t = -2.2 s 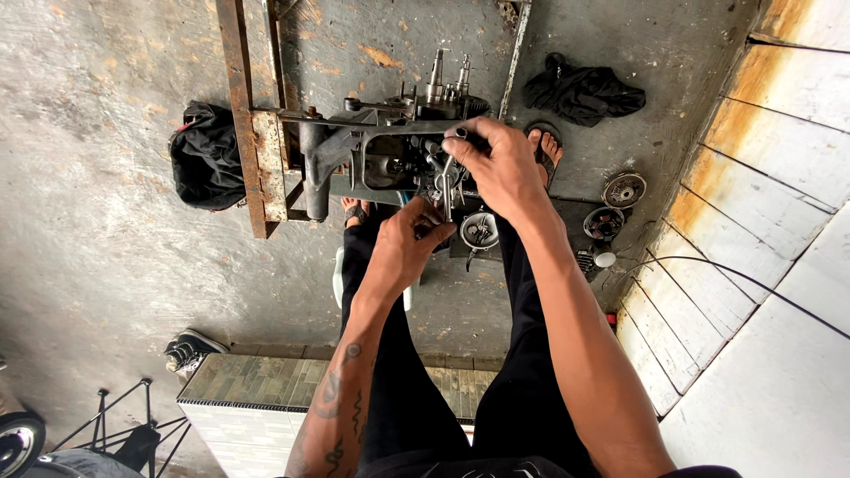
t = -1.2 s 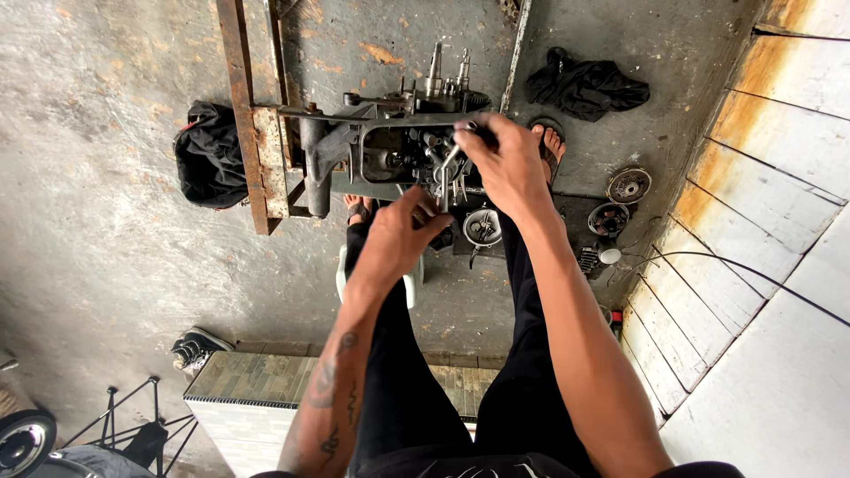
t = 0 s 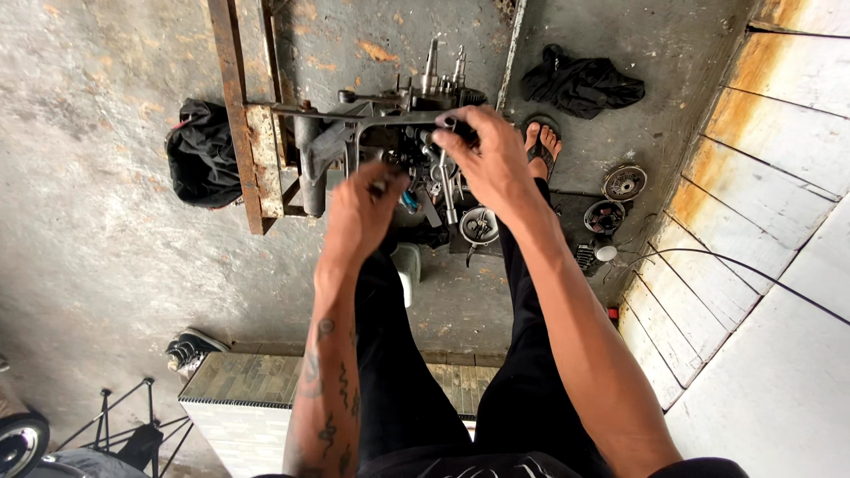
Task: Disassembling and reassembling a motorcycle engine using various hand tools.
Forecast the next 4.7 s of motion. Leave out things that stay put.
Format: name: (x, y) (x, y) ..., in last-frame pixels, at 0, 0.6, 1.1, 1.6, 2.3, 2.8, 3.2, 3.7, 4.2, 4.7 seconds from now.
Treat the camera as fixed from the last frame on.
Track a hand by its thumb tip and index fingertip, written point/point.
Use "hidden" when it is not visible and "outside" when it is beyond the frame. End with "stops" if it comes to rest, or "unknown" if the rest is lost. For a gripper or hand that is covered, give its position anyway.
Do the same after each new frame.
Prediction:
left hand: (419, 187)/(411, 188) (435, 160)/(422, 150) (430, 145)/(424, 154) (430, 138)/(430, 133) (431, 135)/(425, 139) (438, 197)/(425, 191) (442, 191)/(436, 203) (400, 137)/(400, 147) (385, 141)/(380, 139) (379, 134)/(383, 134)
right hand: (439, 132)/(442, 127) (470, 186)/(472, 183) (471, 142)/(478, 136) (468, 202)/(468, 211) (449, 189)/(454, 188) (477, 158)/(477, 151) (460, 164)/(470, 148) (479, 168)/(466, 159) (449, 152)/(441, 179) (444, 168)/(450, 151)

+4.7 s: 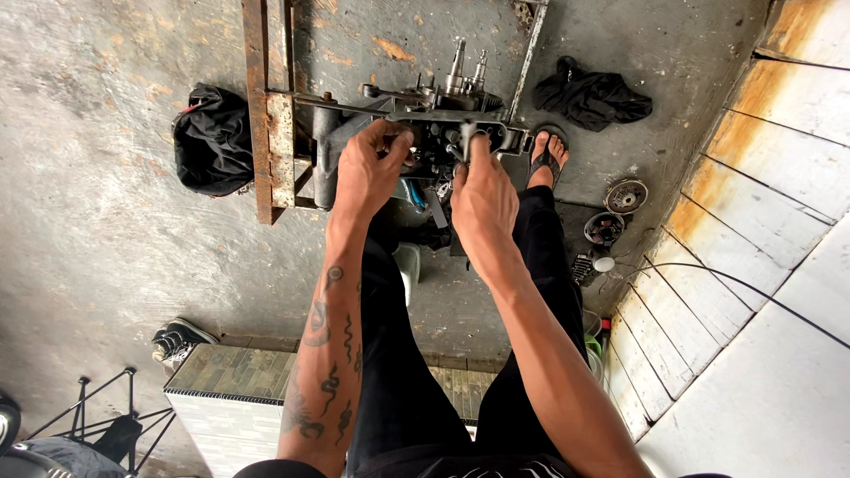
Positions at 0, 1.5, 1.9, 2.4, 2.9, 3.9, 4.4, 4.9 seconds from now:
Y-shaped chrome socket wrench: (469, 155) (491, 177) (541, 180) (544, 176) (531, 162) (544, 162) (526, 156) (519, 150)
left hand: (408, 133)/(410, 133) (433, 159)/(433, 156) (450, 152)/(435, 144) (448, 156)/(439, 155) stops
right hand: (467, 171)/(475, 154) (508, 189)/(487, 185) (551, 196)/(537, 183) (545, 189)/(540, 175) (532, 168)/(527, 154) (549, 166)/(544, 152) (528, 168)/(526, 156) (519, 160)/(520, 144)

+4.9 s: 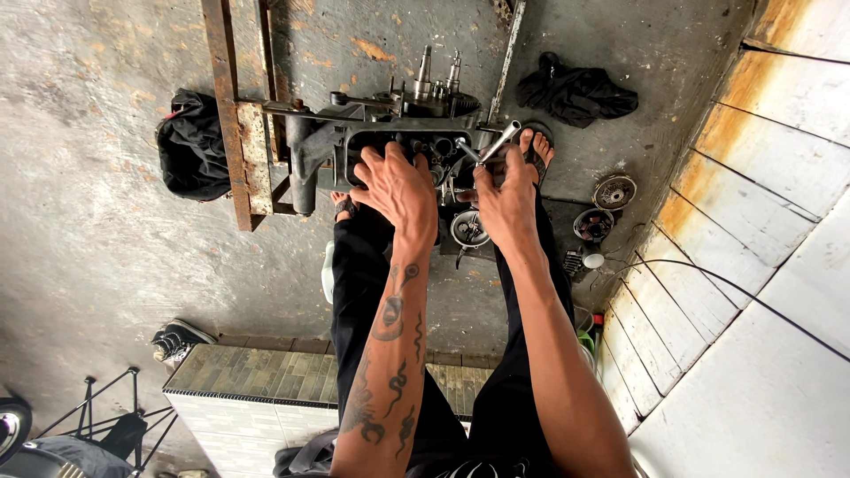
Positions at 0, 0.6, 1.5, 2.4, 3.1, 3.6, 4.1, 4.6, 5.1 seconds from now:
Y-shaped chrome socket wrench: (481, 161) (488, 165) (477, 158) (483, 165) (473, 159) (482, 163) (490, 169) (447, 188) (440, 179)
left hand: (413, 166)/(407, 161) (416, 166)/(402, 162) (417, 163)/(405, 162) (414, 165)/(402, 156) (417, 163)/(404, 154) (413, 168)/(405, 159) (405, 167)/(401, 162) (375, 149)/(380, 140) (347, 140)/(356, 136)
right hand: (481, 171)/(482, 155) (493, 182)/(477, 177) (475, 161)/(470, 163) (476, 170)/(470, 154) (484, 167)/(467, 157) (479, 170)/(469, 155) (484, 176)/(476, 159) (440, 196)/(436, 183) (434, 183)/(433, 173)

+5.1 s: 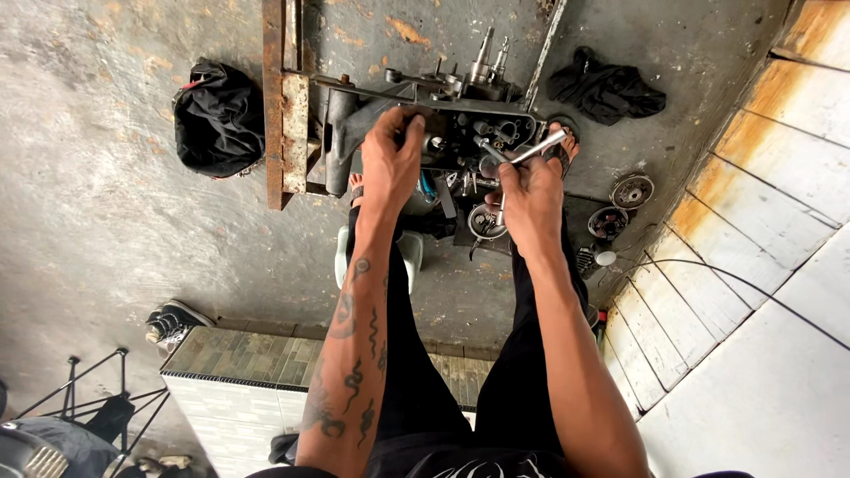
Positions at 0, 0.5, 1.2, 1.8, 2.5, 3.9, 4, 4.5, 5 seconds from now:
left hand: (419, 118)/(426, 115) (424, 122)/(426, 125) (496, 181)/(489, 177) (504, 123)/(504, 98) (514, 206)/(498, 200) (535, 111)/(524, 83) (524, 124)/(515, 132) (507, 209)/(500, 205) (547, 132)/(552, 124)
right hand: (503, 167)/(500, 158) (497, 164)/(493, 170) (560, 143)/(555, 148) (560, 147)/(547, 127) (516, 135)/(517, 124) (518, 194)/(497, 212) (521, 197)/(508, 207) (526, 135)/(530, 140) (522, 192)/(510, 201)

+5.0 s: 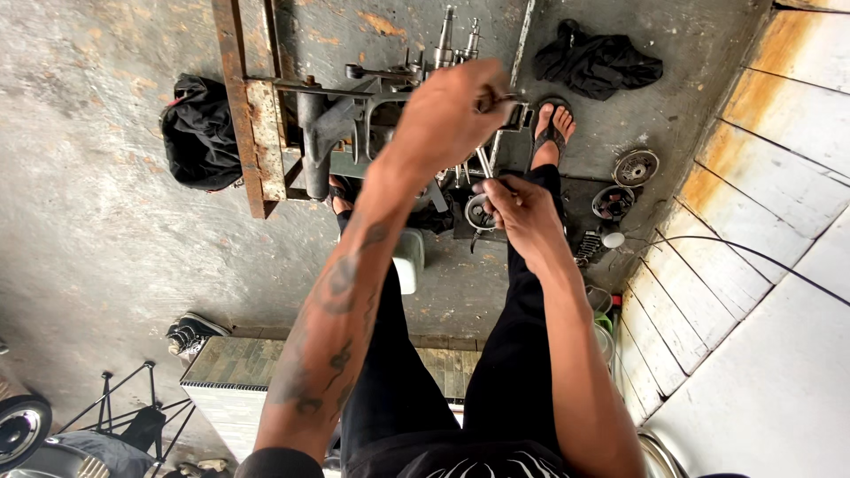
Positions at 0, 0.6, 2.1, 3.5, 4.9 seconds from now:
Y-shaped chrome socket wrench: (479, 147) (460, 132) (532, 170) (472, 153) (525, 166)
left hand: (503, 118)/(508, 109) (448, 156)/(450, 156) (437, 137)/(429, 131) (427, 133)/(429, 124) (443, 134)/(426, 128)
right hand: (487, 184)/(478, 194) (476, 120)/(484, 114) (528, 178)/(520, 168) (471, 161)/(461, 157) (539, 172)/(516, 152)

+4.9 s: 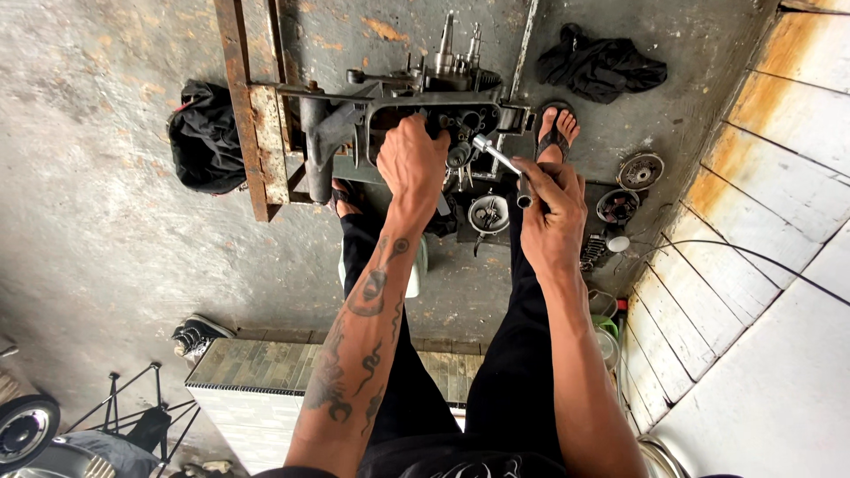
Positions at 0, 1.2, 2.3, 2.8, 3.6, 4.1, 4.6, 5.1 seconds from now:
Y-shaped chrome socket wrench: (523, 173) (471, 156) (464, 168) (460, 153) (472, 170) (468, 161) (470, 163) (514, 181)
left hand: (444, 140)/(427, 134) (419, 149)/(427, 134) (425, 148)/(430, 136) (425, 146)/(429, 134) (422, 147)/(431, 136) (421, 146)/(430, 135) (424, 145)/(431, 135) (441, 147)/(429, 138)
right hand: (538, 178)/(514, 159) (460, 165)/(458, 159) (455, 174)/(455, 156) (451, 153)/(450, 162) (469, 180)/(462, 156) (458, 166)/(457, 151) (479, 189)/(467, 155) (505, 187)/(501, 157)

